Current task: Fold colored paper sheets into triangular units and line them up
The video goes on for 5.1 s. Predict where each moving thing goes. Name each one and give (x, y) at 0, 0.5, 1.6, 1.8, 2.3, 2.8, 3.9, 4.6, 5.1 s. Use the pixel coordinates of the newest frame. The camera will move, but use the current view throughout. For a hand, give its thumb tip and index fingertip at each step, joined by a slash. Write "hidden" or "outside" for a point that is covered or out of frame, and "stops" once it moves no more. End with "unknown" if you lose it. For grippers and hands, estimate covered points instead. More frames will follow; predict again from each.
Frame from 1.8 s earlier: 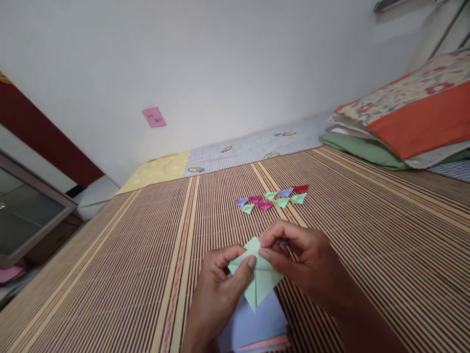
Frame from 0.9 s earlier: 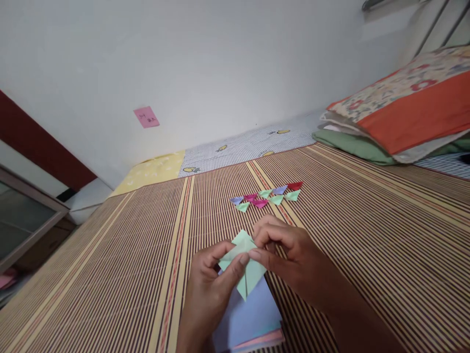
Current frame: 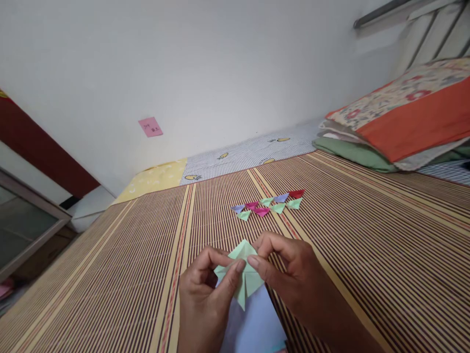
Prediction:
light green paper being folded: (242, 271) (245, 269) (258, 263) (258, 269) (245, 269) (248, 271) (240, 238) (241, 249) (236, 246)
left hand: (241, 261)/(233, 274) (244, 256)/(231, 266) (243, 255)/(247, 272) (250, 260)/(253, 266) (246, 259)/(243, 260) (254, 259)/(249, 269) (243, 247)/(238, 234) (247, 251)/(240, 254) (242, 249)/(238, 248)
right hand: (251, 256)/(266, 274) (253, 254)/(268, 272) (260, 240)/(267, 259) (256, 245)/(264, 262) (247, 257)/(262, 275) (254, 252)/(256, 254) (250, 248)/(256, 255) (253, 250)/(252, 261) (253, 243)/(254, 250)

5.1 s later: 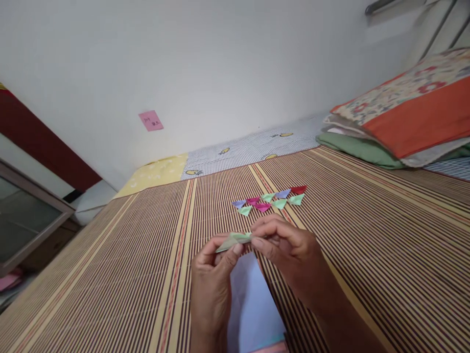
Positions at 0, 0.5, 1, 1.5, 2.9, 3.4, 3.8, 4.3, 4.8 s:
light green paper being folded: (236, 240) (236, 240) (240, 237) (242, 238) (245, 242) (243, 245) (242, 245) (248, 257) (253, 246)
left hand: (243, 243)/(239, 242) (243, 244)/(243, 245) (247, 245)/(247, 255) (237, 242)/(235, 243) (244, 241)/(238, 242) (241, 240)/(237, 241) (236, 237)/(231, 240) (255, 246)/(251, 247) (271, 250)/(261, 254)
right hand: (254, 238)/(255, 245) (251, 238)/(254, 248) (255, 235)/(257, 249) (256, 236)/(260, 251) (252, 239)/(263, 253) (252, 240)/(260, 256) (251, 241)/(256, 230) (251, 240)/(252, 254) (265, 228)/(266, 245)

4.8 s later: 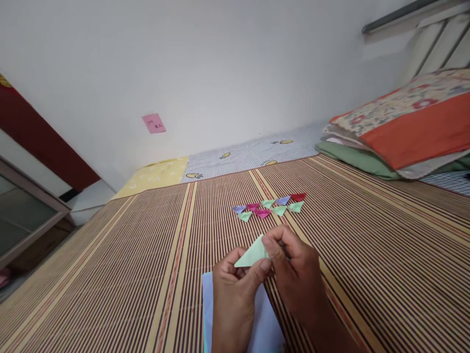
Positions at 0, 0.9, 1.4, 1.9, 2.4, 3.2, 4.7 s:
light green paper being folded: (254, 253) (252, 263) (250, 271) (239, 253) (244, 263) (248, 250) (252, 255)
left hand: (272, 258)/(262, 262) (259, 260)/(252, 272) (246, 255)/(244, 265) (233, 246)/(227, 245) (239, 250)/(236, 248) (240, 245)/(231, 246) (252, 258)/(247, 265)
right hand: (267, 235)/(267, 252) (252, 248)/(258, 265) (251, 255)/(275, 273) (245, 255)/(248, 257) (247, 258)/(252, 258) (254, 249)/(257, 264) (246, 259)/(241, 247)

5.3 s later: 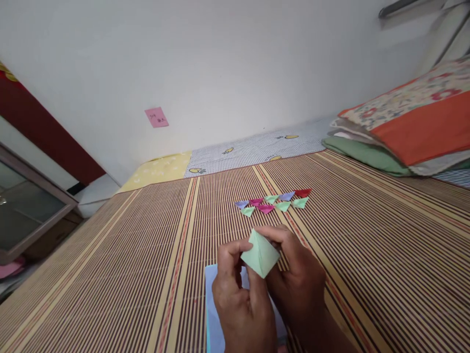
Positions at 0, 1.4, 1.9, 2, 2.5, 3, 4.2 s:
light green paper being folded: (260, 254) (254, 248) (259, 254) (260, 254) (269, 269) (255, 258) (257, 256)
left hand: (250, 253)/(253, 250) (263, 244)/(266, 256) (258, 246)/(260, 259) (259, 247)/(263, 263) (266, 256)/(270, 268) (255, 248)/(255, 262) (246, 240)/(247, 267)
right hand: (261, 246)/(255, 236) (263, 242)/(265, 250) (265, 242)/(273, 260) (264, 242)/(269, 255) (264, 246)/(271, 261) (262, 240)/(262, 250) (257, 240)/(276, 266)

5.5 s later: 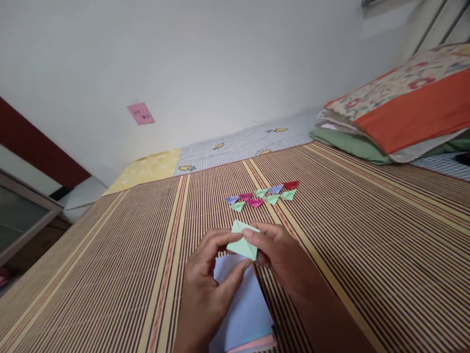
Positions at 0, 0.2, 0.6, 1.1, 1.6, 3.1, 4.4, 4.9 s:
light green paper being folded: (245, 240) (239, 240) (239, 249) (240, 250) (240, 250) (253, 255) (263, 254) (248, 249)
left hand: (245, 257)/(244, 240) (238, 254)/(237, 241) (225, 246)/(233, 249) (230, 243)/(230, 244) (230, 240)/(229, 233) (246, 257)/(249, 271) (254, 255)/(252, 268) (241, 246)/(239, 259)
right hand: (242, 228)/(244, 246) (248, 223)/(246, 243) (245, 251)/(242, 241) (242, 236)/(246, 246) (240, 234)/(245, 245) (247, 243)/(250, 255) (250, 243)/(254, 252) (251, 238)/(256, 253)

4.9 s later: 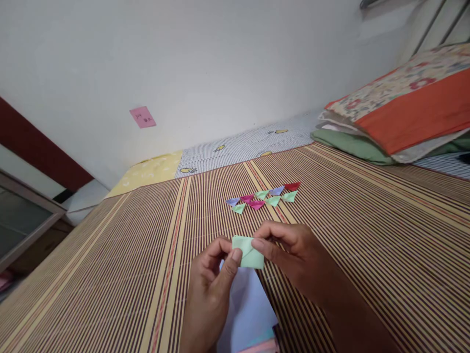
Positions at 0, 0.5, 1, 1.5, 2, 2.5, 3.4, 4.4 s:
light green paper being folded: (248, 252) (245, 253) (260, 264) (255, 247) (243, 245) (235, 239) (233, 238) (235, 244)
left hand: (241, 248)/(240, 261) (241, 246)/(242, 259) (254, 254)/(252, 271) (253, 253)/(248, 271) (239, 243)/(236, 249) (229, 240)/(235, 240) (228, 243)/(232, 247) (232, 243)/(236, 242)
right hand: (251, 240)/(257, 256) (247, 242)/(253, 259) (251, 235)/(260, 257) (249, 243)/(260, 253) (248, 247)/(262, 262) (247, 237)/(241, 242) (243, 242)/(245, 253) (243, 237)/(235, 243)

